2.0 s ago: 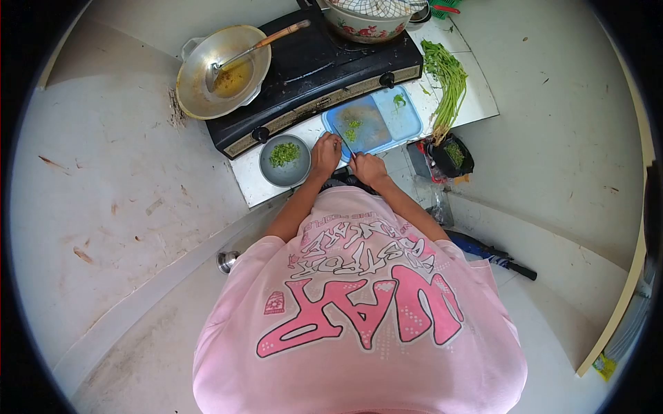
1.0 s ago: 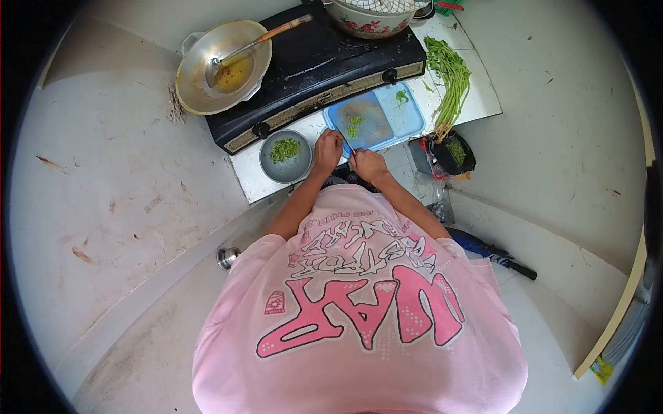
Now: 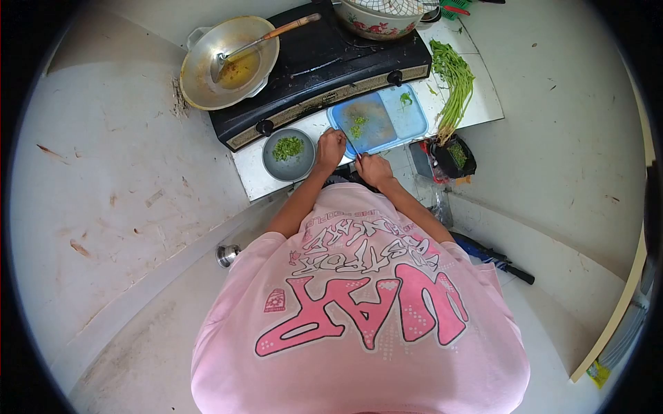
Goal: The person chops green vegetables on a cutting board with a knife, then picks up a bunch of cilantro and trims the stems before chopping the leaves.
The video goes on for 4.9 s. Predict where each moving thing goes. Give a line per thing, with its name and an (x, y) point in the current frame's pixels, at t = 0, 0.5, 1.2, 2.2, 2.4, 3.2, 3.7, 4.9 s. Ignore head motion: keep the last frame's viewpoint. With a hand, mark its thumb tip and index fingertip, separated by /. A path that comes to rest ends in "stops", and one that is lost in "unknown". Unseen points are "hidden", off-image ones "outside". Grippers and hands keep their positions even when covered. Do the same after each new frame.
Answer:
kitchen knife with red handle: (353, 149) (357, 152) (361, 146) (379, 140) (389, 145) (452, 142) stops
left hand: (342, 138)/(343, 138) (342, 138)/(343, 138) (332, 134)/(336, 127) (345, 133)/(356, 116) (358, 128)/(363, 116) (414, 108)/(410, 103) (409, 103)/(407, 102) (403, 106)/(401, 100)
right hand: (357, 159)/(365, 162) (360, 163)/(369, 166) (367, 158)/(375, 157) (391, 157)/(397, 154) (397, 164)/(403, 163) (450, 151)/(452, 157) stops

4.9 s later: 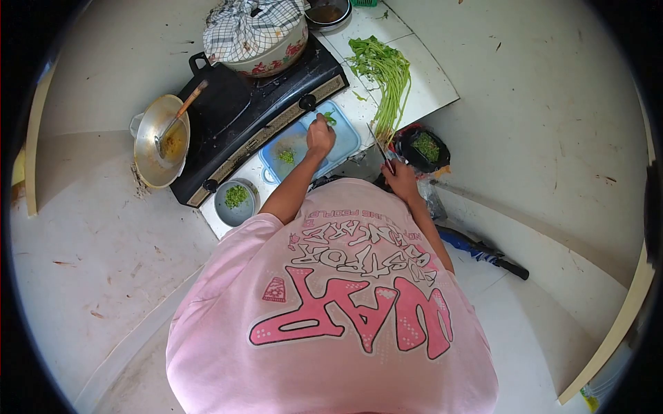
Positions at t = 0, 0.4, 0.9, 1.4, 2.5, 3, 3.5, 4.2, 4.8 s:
kitchen knife with red handle: (382, 151) (377, 144) (370, 138) (366, 131) (396, 139) (406, 166) (406, 120) (380, 123) (404, 124)
small leafy cilantro sprig: (329, 119) (327, 117) (327, 127) (331, 134) stops
thin cilantro stem piece: (358, 96) (358, 96) (358, 96) (358, 96) hidden (369, 90) (372, 120) (354, 153) (385, 148)
left hand: (328, 127)/(324, 121) (325, 126)/(321, 121) (324, 133)/(320, 128) (323, 129)/(320, 125) (360, 104)/(361, 97) (360, 101)/(362, 100) (370, 123)/(370, 120) (351, 160)/(352, 152) (337, 134)/(344, 129)
right hand: (383, 166)/(388, 171) (379, 161)/(385, 166) (373, 155)/(378, 160) (369, 147)/(374, 151) (392, 153)/(392, 161) (399, 178)/(396, 185) (390, 131)/(386, 137) (366, 148)/(374, 149) (386, 147)/(395, 149)

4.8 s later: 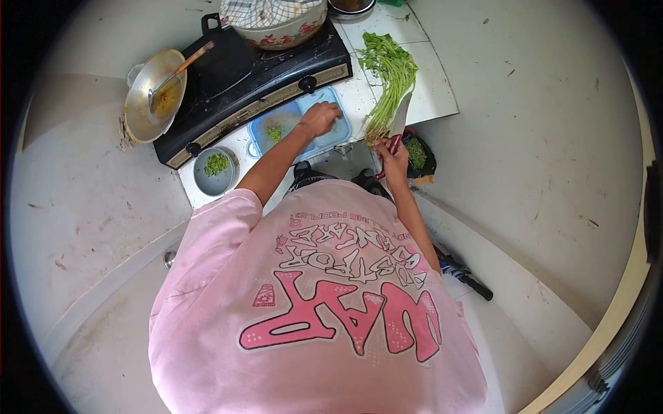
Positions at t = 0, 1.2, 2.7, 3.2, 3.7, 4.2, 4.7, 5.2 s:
kitchen knife with red handle: (399, 124) (355, 87) (302, 103) (296, 149) (290, 155) (283, 153) (285, 156) (284, 161)
thin cilantro stem piece: (375, 144) (326, 108) (279, 134) (269, 152) (270, 149) hidden hidden hidden
left hand: (330, 121)/(338, 118) (323, 112)/(326, 106) (271, 141)/(274, 139) (265, 154)/(268, 151) stops
right hand: (376, 144)/(385, 147) (330, 111)/(339, 117) (287, 134)/(298, 137) (304, 161)/(314, 160) (297, 164)/(306, 159) (290, 162)/(300, 158) (292, 168)/(303, 163) (289, 174)/(300, 170)

